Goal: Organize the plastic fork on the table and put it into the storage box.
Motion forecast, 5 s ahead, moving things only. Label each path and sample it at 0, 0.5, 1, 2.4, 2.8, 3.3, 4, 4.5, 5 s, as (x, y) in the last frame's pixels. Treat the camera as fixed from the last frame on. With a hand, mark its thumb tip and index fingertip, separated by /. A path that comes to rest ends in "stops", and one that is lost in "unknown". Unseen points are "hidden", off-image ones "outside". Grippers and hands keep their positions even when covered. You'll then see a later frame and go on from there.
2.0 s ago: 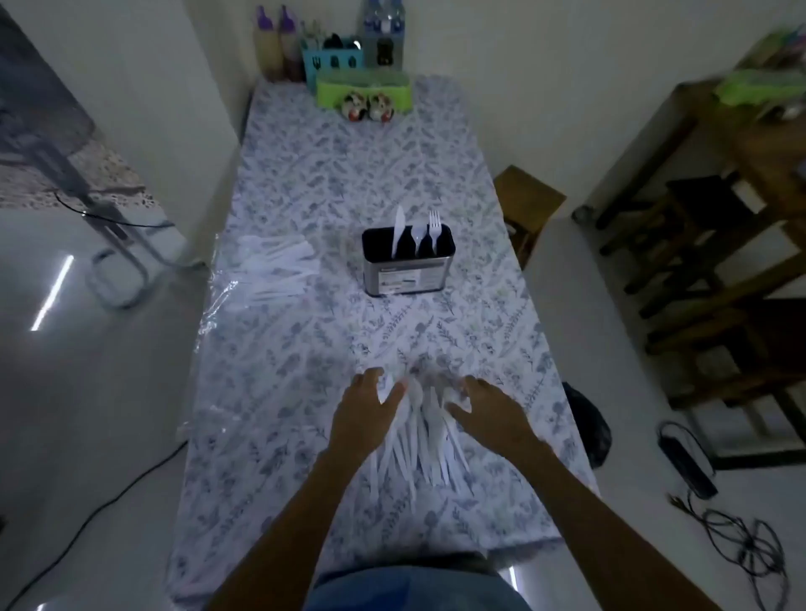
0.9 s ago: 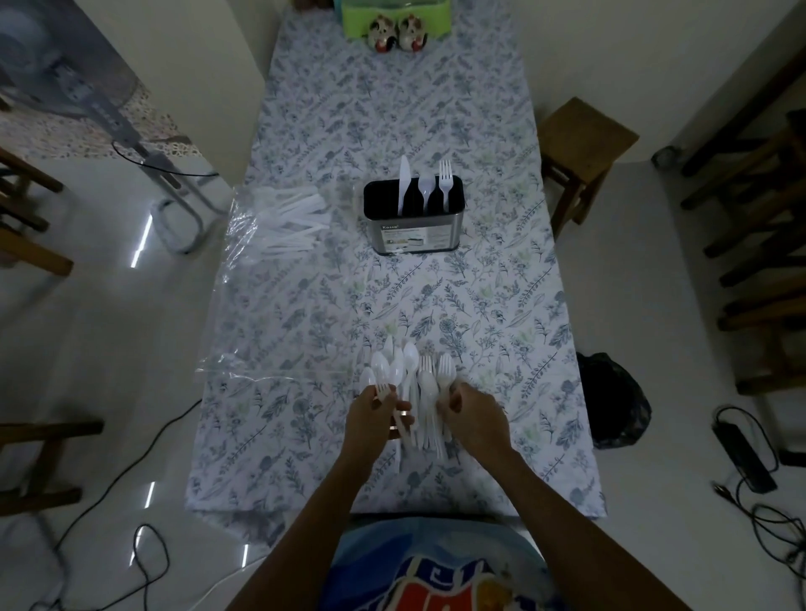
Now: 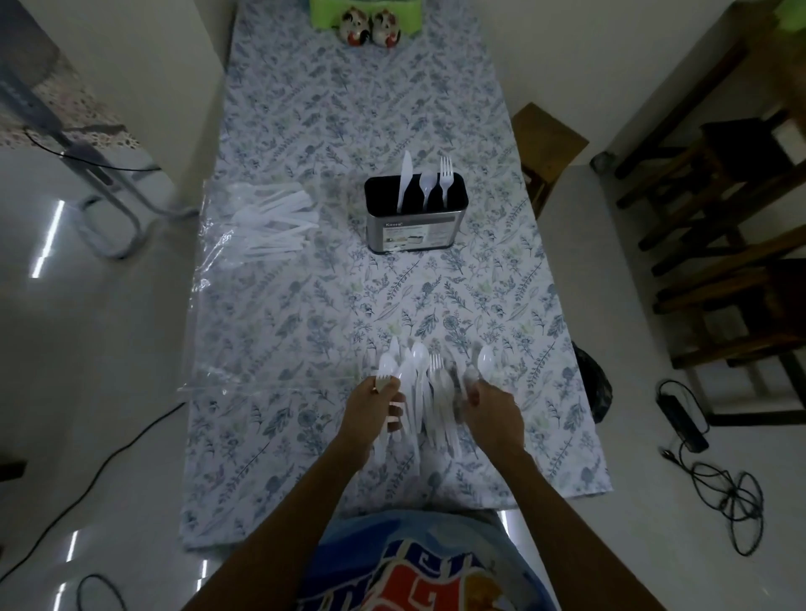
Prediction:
bunch of white plastic forks: (382, 388) (380, 385) (372, 379) (372, 382) (379, 382) (348, 385) (330, 388) (344, 393) (386, 406)
left hand: (396, 380)/(399, 387) (388, 379)/(395, 386) (381, 379)/(386, 386) (384, 387)/(382, 389) (391, 377)/(394, 386) (376, 372)/(376, 389) (347, 384)/(344, 397) (331, 370)/(358, 391) (372, 377)/(393, 429)
right hand: (467, 396)/(471, 398) (452, 404)/(452, 407) (452, 401)/(452, 407) (444, 401)/(449, 411) (397, 407)/(398, 407) (433, 399)/(439, 396) (421, 411)/(420, 405) (399, 431)/(395, 410) (380, 416)/(383, 413)

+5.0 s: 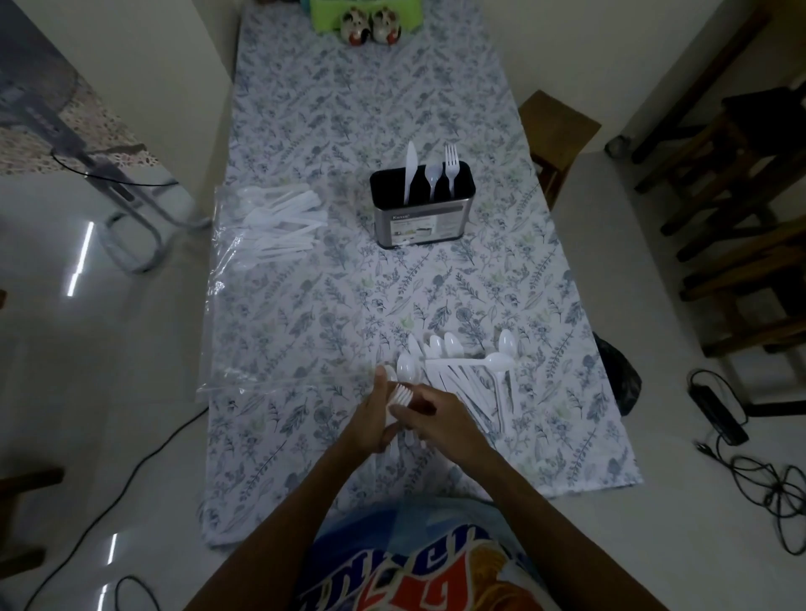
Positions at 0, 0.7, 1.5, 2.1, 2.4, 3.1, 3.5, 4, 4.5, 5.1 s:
bunch of white plastic forks: (401, 399) (459, 156) (465, 181) stops
bunch of white plastic spoons: (453, 363) (453, 363) (453, 363) (453, 363) (453, 363) (437, 366) (472, 375) (422, 365) (420, 371) (415, 368)
left hand: (384, 370)/(407, 421) (460, 167)/(457, 144) (480, 165)/(445, 100) (457, 366)/(456, 361) (461, 384)/(460, 380) (448, 365)/(444, 362) (490, 370)/(485, 371) (429, 355)/(439, 374) (429, 365)/(435, 375) (435, 355)/(437, 370)
right hand: (394, 409)/(397, 406) (458, 149)/(461, 140) (458, 150)/(478, 105) (511, 382)/(522, 391) (514, 390)/(521, 394) (512, 395)/(517, 397) (483, 382)/(482, 372) (501, 398)/(510, 398) (478, 386)/(478, 395) (460, 385)/(465, 386)

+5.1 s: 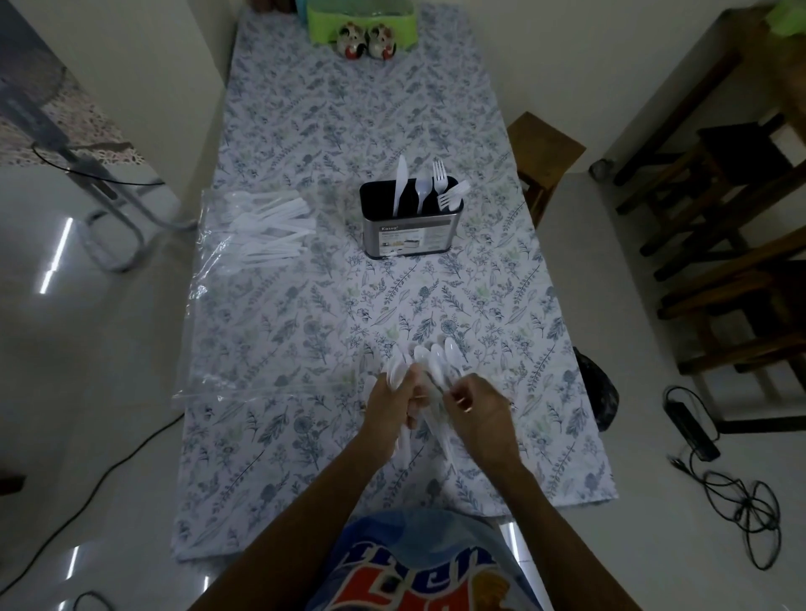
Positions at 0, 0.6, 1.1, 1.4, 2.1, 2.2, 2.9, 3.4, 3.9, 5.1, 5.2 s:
bunch of white plastic spoons: (398, 379) (389, 380) (383, 383) (372, 382) (351, 380) (345, 379) (326, 394) (325, 403) (316, 407) (341, 384) (343, 382)
left hand: (419, 367)/(420, 382) (393, 361)/(404, 383) (402, 372)/(410, 391) (394, 374)/(396, 385) (371, 368)/(370, 378) (365, 367)/(365, 377) (349, 384)/(346, 394) (348, 392)/(347, 405) (329, 391)/(342, 395) (358, 379)/(360, 379) (355, 376)/(363, 381)
right hand: (443, 398)/(448, 399) (472, 388)/(478, 384) (410, 419)/(407, 413) (460, 384)/(468, 378) (445, 383)/(453, 382) (454, 379)/(459, 375) (411, 415)/(414, 416) (393, 418)/(410, 412) (361, 428)/(365, 428) (357, 411)/(356, 394) (351, 412)/(355, 392)

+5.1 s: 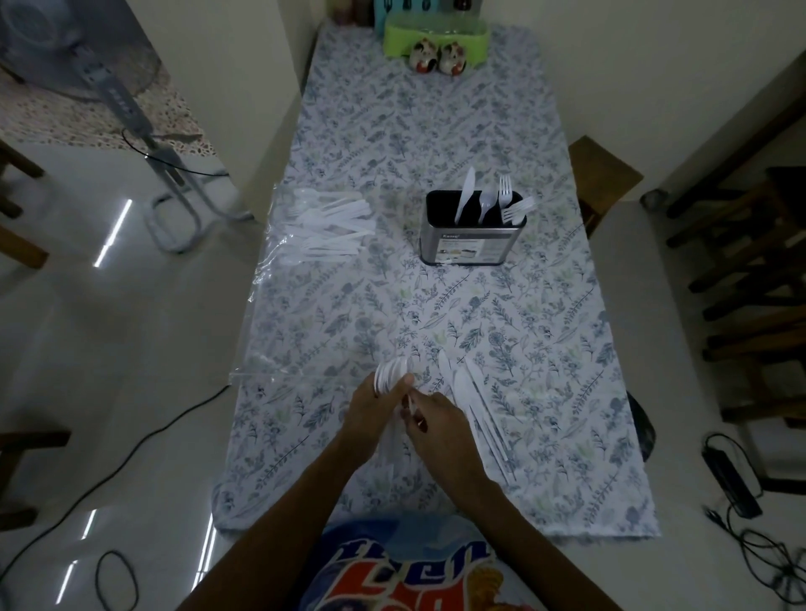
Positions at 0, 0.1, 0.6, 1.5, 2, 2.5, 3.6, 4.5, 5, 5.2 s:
bunch of white plastic spoons: (392, 380) (394, 379) (417, 385) (500, 367) (506, 354) (509, 335) (493, 177) (491, 203) stops
left hand: (411, 378)/(412, 378) (409, 374)/(414, 381) (445, 401)/(437, 385) (538, 402)/(528, 353) (509, 376)/(504, 358) (513, 356)/(518, 351) (487, 211)/(479, 194) (465, 368)/(461, 363) (474, 400)/(471, 398) (469, 401)/(469, 401)
right hand: (406, 408)/(406, 392) (402, 408)/(405, 390) (441, 380)/(438, 364) (496, 374)/(489, 359) (509, 353)/(504, 339) (503, 351)/(502, 317) (487, 190)/(498, 171) (493, 405)/(502, 406) (526, 426)/(524, 430) (523, 421)/(520, 417)

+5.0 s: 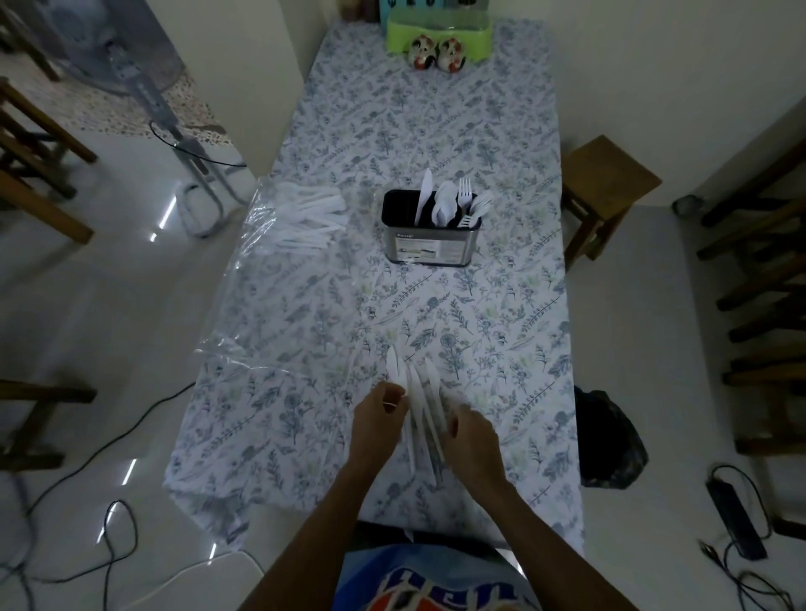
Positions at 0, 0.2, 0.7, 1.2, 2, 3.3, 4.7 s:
bunch of white plastic knives: (421, 413) (421, 413) (394, 391) (383, 381) (351, 391) (353, 398) (393, 224)
left hand: (405, 397)/(403, 395) (400, 398)/(400, 398) (395, 384)/(396, 379) (392, 376)/(390, 378) (358, 371)/(364, 384) (360, 376)/(364, 388) (406, 252)/(410, 239)
right hand: (457, 429)/(453, 432) (455, 424)/(455, 420) (420, 418)/(427, 420) (398, 415)/(405, 417) (397, 409)/(409, 416) (397, 408)/(412, 406) (377, 213)/(400, 227)

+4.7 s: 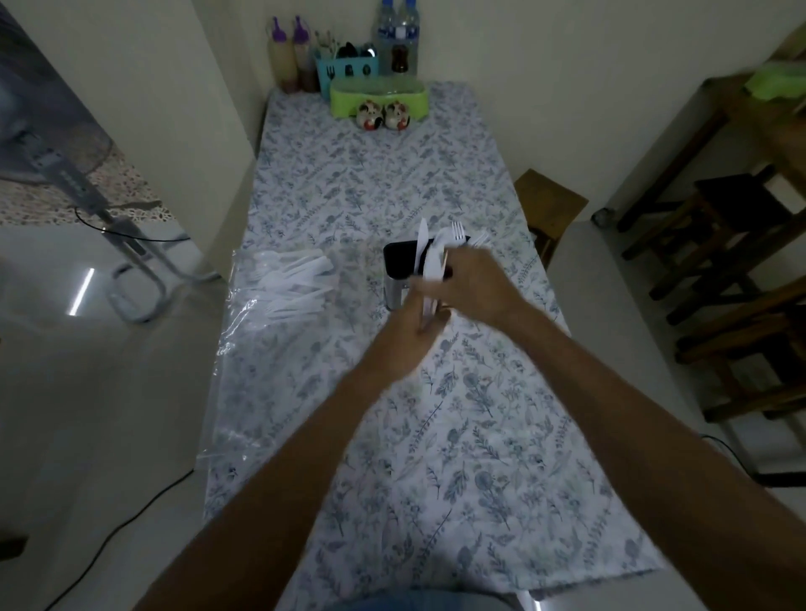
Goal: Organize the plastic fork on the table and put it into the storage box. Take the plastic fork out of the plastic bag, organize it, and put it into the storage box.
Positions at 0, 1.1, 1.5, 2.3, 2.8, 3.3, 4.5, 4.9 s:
bunch of white plastic knives: (432, 277) (419, 245) stops
clear plastic bag of white cutlery: (277, 338) (277, 338) (289, 346) (380, 473) (380, 454) (381, 455) (358, 446) (359, 442)
left hand: (446, 302)/(442, 288) (424, 235)/(380, 194) (320, 375)/(277, 356) (474, 516)/(458, 464) (294, 478)/(284, 476) (268, 480)/(273, 497) (242, 447)/(252, 447) (252, 427)/(261, 430)
right hand: (414, 269)/(441, 279) (393, 203)/(431, 154) (337, 397)/(336, 370) (455, 425)/(453, 388) (403, 481)/(406, 450) (399, 471)/(398, 452) (394, 441)/(394, 428) (391, 449)/(393, 444)

